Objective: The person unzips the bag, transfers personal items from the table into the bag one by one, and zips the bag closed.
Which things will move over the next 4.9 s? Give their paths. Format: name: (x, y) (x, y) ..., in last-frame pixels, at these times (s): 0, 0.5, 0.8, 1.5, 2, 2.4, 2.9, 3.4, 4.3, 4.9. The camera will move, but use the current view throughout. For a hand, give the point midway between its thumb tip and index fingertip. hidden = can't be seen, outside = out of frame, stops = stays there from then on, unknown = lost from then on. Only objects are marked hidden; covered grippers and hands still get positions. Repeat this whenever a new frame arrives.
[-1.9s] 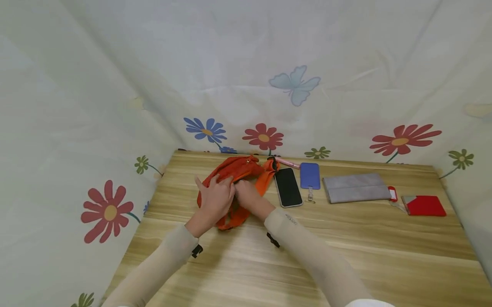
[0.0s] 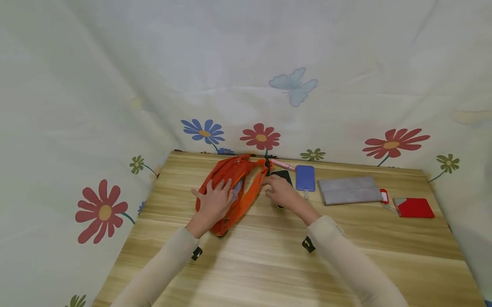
red card holder: (414, 207) (414, 207) (414, 207) (411, 205) (409, 204) (408, 203) (402, 196) (380, 192) (317, 192) (275, 192)
right hand: (259, 187) (326, 180) (351, 183) (396, 193) (399, 200) (397, 201) (390, 195) (368, 191) (306, 190) (263, 194)

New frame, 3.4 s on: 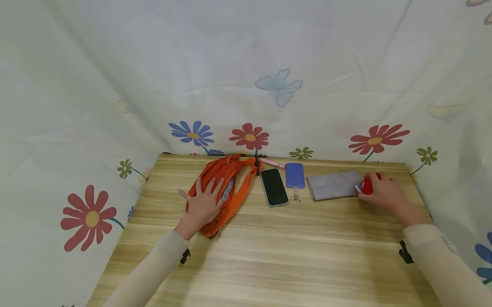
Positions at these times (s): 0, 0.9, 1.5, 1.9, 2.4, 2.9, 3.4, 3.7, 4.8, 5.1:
red card holder: (366, 186) (306, 188) (264, 190) (240, 187) hidden hidden hidden hidden hidden hidden
left hand: (220, 187) (222, 182) (221, 175) (220, 174) (220, 173) (222, 175) (221, 175) (220, 176) (222, 181) (222, 183)
right hand: (355, 186) (295, 188) (253, 193) (230, 191) (217, 191) unknown

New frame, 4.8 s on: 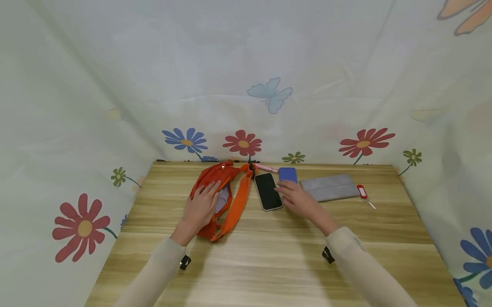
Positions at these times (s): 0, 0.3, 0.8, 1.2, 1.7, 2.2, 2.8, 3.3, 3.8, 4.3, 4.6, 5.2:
key with red tag: (364, 194) (364, 194) (364, 194) (364, 194) (361, 189) (362, 193) (361, 191) (364, 191) (368, 191) (349, 185) (332, 184) (328, 183)
right hand: (273, 192) (282, 192) (305, 191) (323, 189) (350, 186) (353, 191) (354, 193) (362, 194) (360, 193) (341, 186) (326, 185) (321, 183)

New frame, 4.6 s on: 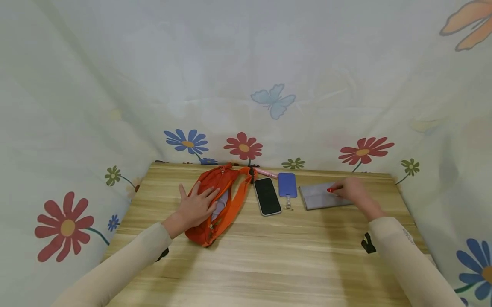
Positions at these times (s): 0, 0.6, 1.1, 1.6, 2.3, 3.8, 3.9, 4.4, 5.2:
key with red tag: (331, 190) (327, 189) (321, 185) (307, 181) (288, 186) (227, 192) (225, 192) hidden hidden
right hand: (325, 190) (320, 188) (315, 185) (304, 182) (284, 186) (225, 192) (223, 192) (213, 189) (200, 196)

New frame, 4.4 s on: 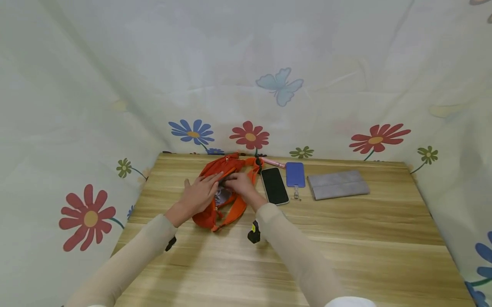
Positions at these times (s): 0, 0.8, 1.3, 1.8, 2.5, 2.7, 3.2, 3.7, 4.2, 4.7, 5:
left hand: (217, 177) (215, 176) (213, 175) (215, 178) (218, 187) stops
right hand: (220, 180) (206, 188) (206, 192) (250, 178) (303, 174) (312, 175) (326, 183) stops

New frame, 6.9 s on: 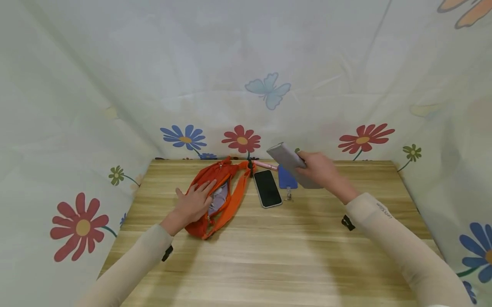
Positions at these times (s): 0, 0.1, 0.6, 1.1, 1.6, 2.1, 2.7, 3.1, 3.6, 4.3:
long gray wallet: (294, 165) (291, 169) (258, 199) (230, 201) (225, 196) (225, 195) (221, 192) (218, 194) (219, 190) hidden
left hand: (210, 187) (209, 185) (208, 183) (209, 184) (215, 186) (210, 188) (206, 198) (204, 196) (207, 198) (201, 199)
right hand: (290, 165) (286, 167) (252, 189) (229, 195) (223, 181) (226, 194) (217, 191) (212, 193) (208, 196) (207, 192)

